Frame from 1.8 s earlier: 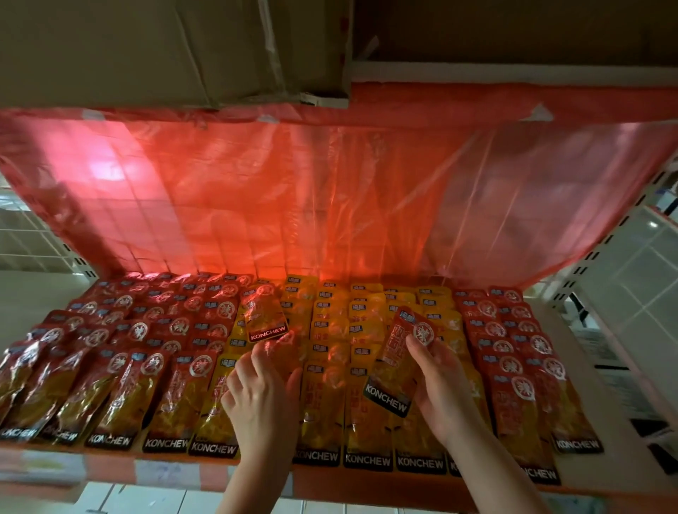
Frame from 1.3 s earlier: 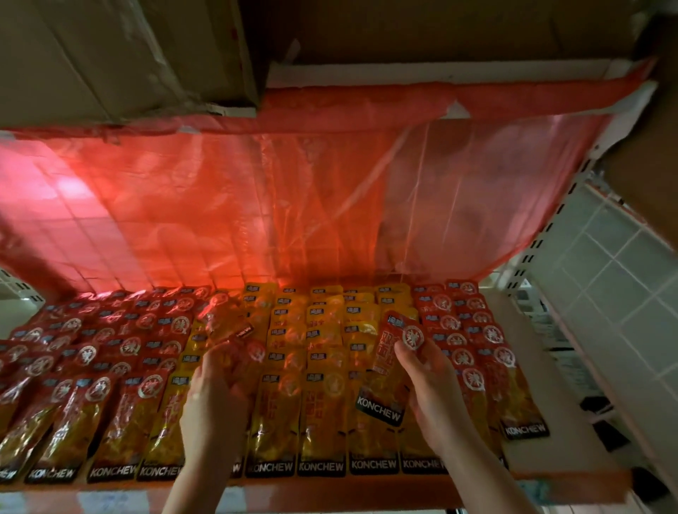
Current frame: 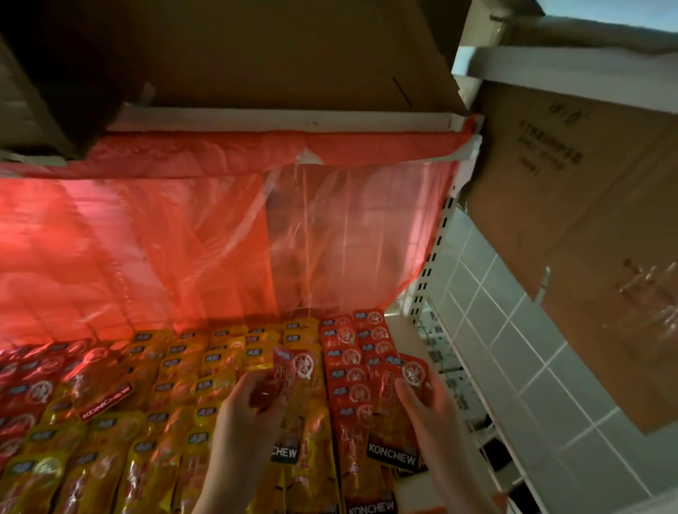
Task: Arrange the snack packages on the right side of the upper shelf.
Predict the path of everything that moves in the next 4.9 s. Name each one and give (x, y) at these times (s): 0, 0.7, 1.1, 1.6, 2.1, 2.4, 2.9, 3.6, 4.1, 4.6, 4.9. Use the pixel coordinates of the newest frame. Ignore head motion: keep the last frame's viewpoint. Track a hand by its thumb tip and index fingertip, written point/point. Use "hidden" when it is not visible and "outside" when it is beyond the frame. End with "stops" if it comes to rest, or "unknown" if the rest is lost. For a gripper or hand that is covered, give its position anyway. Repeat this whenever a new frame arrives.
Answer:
red KONCHEW snack packet: (398, 413) (411, 435) (421, 439) (409, 447) stops
red KONCHEW snack packet: (288, 405) (314, 406) (317, 414) (315, 416) (313, 420) (323, 422) (381, 399) (431, 378) (413, 409) (369, 444) (364, 442)
left hand: (287, 393)/(288, 375) (307, 392)/(302, 359) (312, 401)/(303, 366) (308, 405)/(300, 370) (306, 409)/(297, 374) (316, 412)/(304, 376) (373, 386)/(354, 349) (395, 391)/(409, 382) (346, 404)/(354, 379) (329, 404)/(338, 379) (335, 407)/(342, 383)
right hand: (381, 382)/(394, 369) (419, 401)/(415, 397) (426, 401)/(423, 404) (420, 407)/(421, 408) (400, 410)/(414, 396) (389, 425)/(414, 386) (398, 392)/(406, 363) (421, 377)/(421, 353) (399, 427)/(405, 383) (354, 513)/(363, 430) (346, 470)/(359, 433)

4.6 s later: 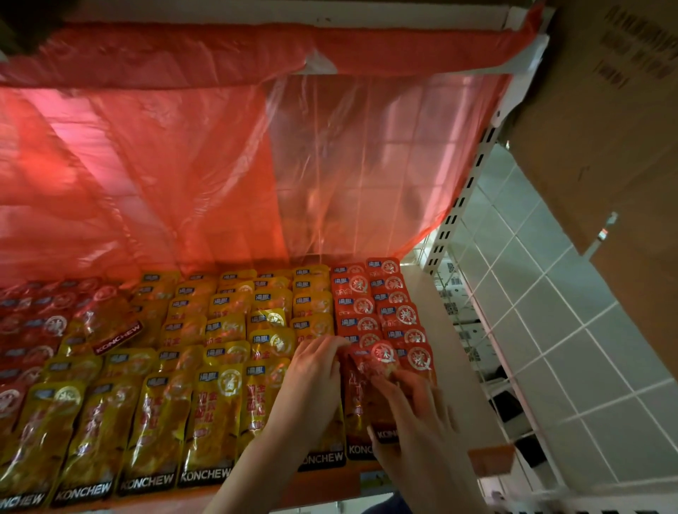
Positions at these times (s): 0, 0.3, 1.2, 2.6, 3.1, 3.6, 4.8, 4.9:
red KONCHEW snack packet: (378, 392) (374, 392) (326, 382) (229, 421) (289, 422) (315, 425) (46, 479) (32, 486)
red KONCHEW snack packet: (110, 320) (110, 320) (110, 320) (112, 296) (161, 334) (160, 423) outside outside
left hand: (338, 352)/(348, 328) (345, 355)/(353, 332) (236, 360)/(244, 336) (99, 302)/(84, 293) (146, 352)/(162, 337) (172, 419)/(168, 396) outside outside
right hand: (359, 453)/(373, 378) (353, 417)/(368, 382) (325, 365)/(334, 337) (221, 417)/(244, 386) (290, 408)/(297, 382) (318, 406)/(316, 386) (53, 463)/(68, 437) (22, 488)/(63, 431)

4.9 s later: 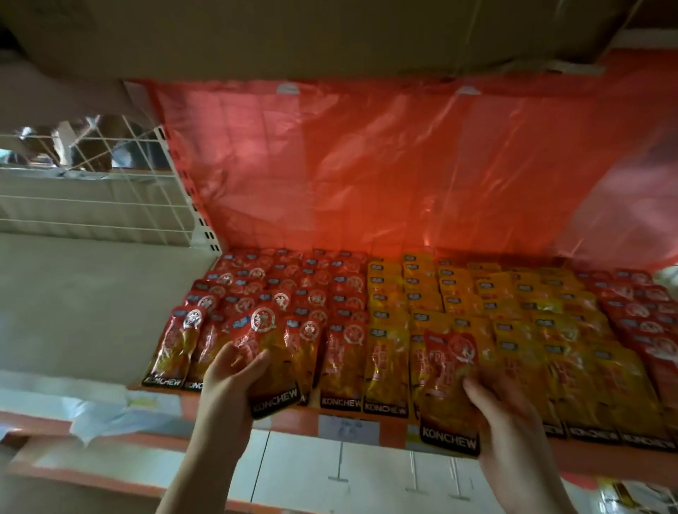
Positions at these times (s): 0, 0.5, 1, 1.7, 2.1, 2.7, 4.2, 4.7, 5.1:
red KONCHEW snack packet: (450, 393) (406, 388) (288, 354) (243, 348) (255, 352) (262, 331) (248, 345) (241, 352) (237, 355)
red KONCHEW snack packet: (266, 361) (189, 378) (188, 329) (213, 307) (220, 325) (222, 329) (199, 317) (184, 320) (177, 324)
left hand: (276, 357)/(271, 335) (199, 357)/(195, 349) (207, 312)/(191, 298) (232, 294)/(215, 270) (244, 314)/(221, 286) (247, 323)/(227, 287) (221, 305)/(199, 281) (208, 307)/(182, 286) (197, 311)/(174, 290)
right hand: (452, 391)/(458, 357) (418, 372)/(417, 354) (309, 343)/(312, 309) (272, 320)/(263, 303) (282, 317)/(285, 304) (282, 296)/(279, 294) (254, 313)/(262, 297) (233, 354)/(258, 319) (231, 348)/(261, 331)

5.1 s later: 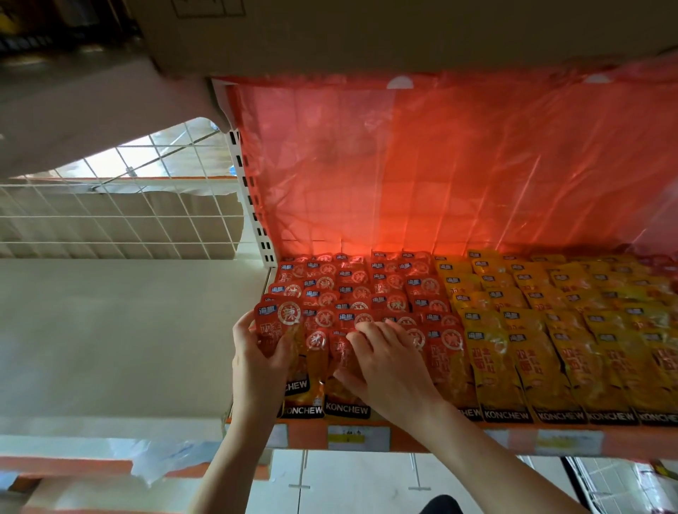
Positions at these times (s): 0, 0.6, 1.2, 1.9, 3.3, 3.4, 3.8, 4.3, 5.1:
red KONCHEW snack packet: (345, 373) (348, 392) (348, 392) (348, 392) (352, 375) (353, 377) (360, 370) stops
red KONCHEW snack packet: (285, 347) (353, 338) (331, 355) (315, 367) (300, 357) (299, 357) (299, 353) (307, 368) (306, 368)
left hand: (294, 330)/(265, 308) (328, 344)/(331, 311) (302, 361)/(299, 326) (298, 320)/(304, 312) (335, 401)/(350, 369) (337, 385)/(353, 362) (341, 357)/(354, 337) (309, 350)/(313, 324) (297, 327)/(301, 317)
right hand: (335, 367)/(353, 345) (348, 328)/(364, 298) (328, 341)/(340, 305) (318, 350)/(319, 311) (349, 365)/(361, 322) (355, 353)/(357, 316) (363, 334)/(355, 319) (323, 315)/(316, 304) (332, 300)/(322, 293)

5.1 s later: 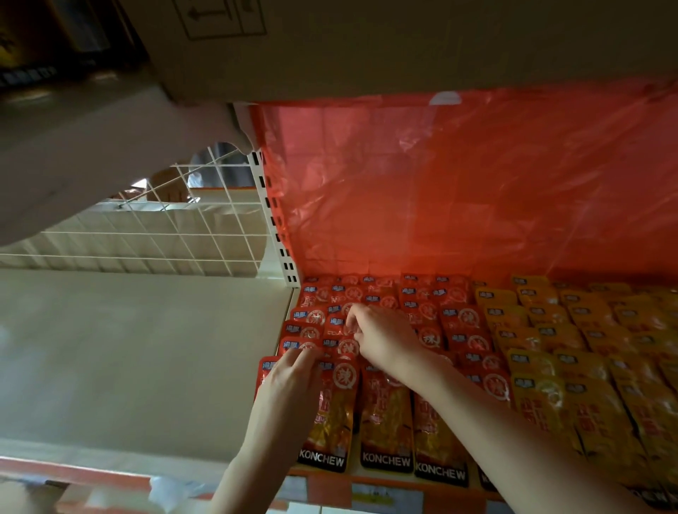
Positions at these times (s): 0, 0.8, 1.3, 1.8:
left hand: (319, 364)/(324, 353) (278, 383)/(280, 364) (301, 395)/(284, 372) (311, 409)/(284, 373)
right hand: (358, 332)/(347, 322) (322, 400)/(321, 362) (400, 415)/(409, 381) (381, 435)/(390, 390)

